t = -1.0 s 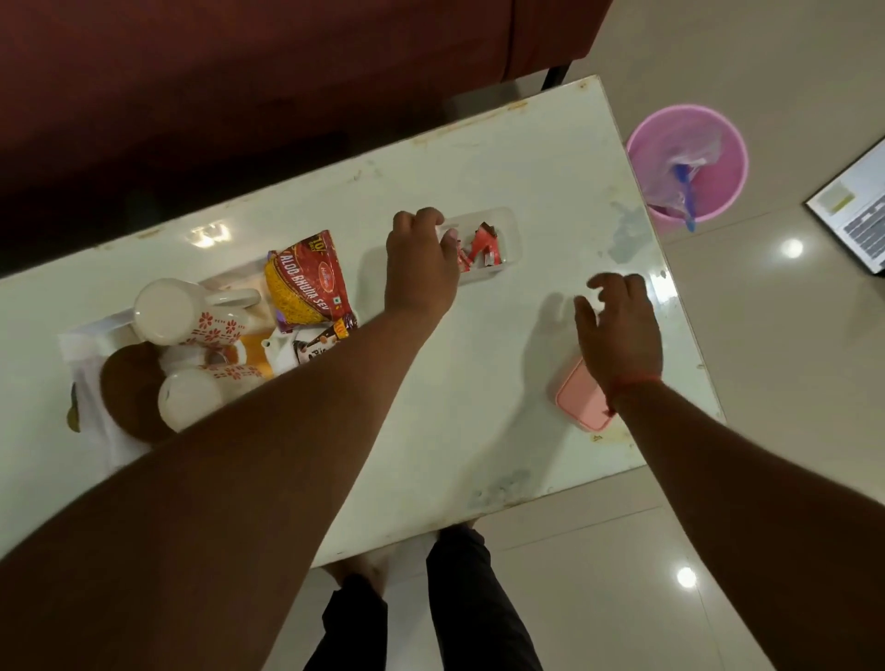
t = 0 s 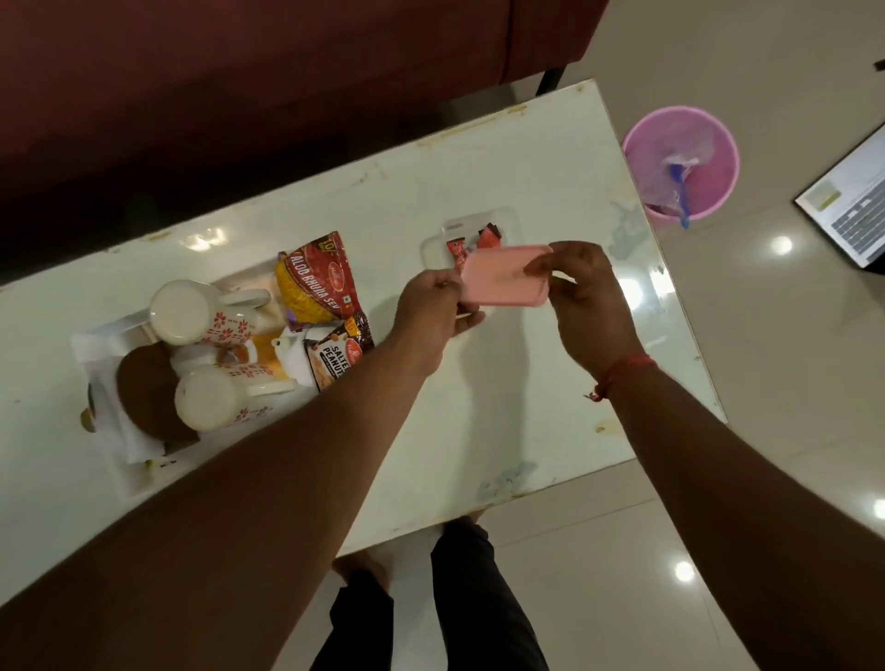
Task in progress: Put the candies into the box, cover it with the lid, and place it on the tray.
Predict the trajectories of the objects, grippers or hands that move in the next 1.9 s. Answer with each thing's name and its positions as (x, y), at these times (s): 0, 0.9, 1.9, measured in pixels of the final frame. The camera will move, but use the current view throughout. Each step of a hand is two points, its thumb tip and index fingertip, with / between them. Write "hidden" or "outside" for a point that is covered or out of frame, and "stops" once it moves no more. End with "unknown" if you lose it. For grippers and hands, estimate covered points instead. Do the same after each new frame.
pink plastic lid: (506, 275) (484, 239) (437, 309)
left hand: (454, 291)/(464, 282) (445, 256)/(432, 233) (401, 273)/(432, 252)
right hand: (560, 294)/(532, 274) (529, 249)/(523, 209) (441, 347)/(459, 321)

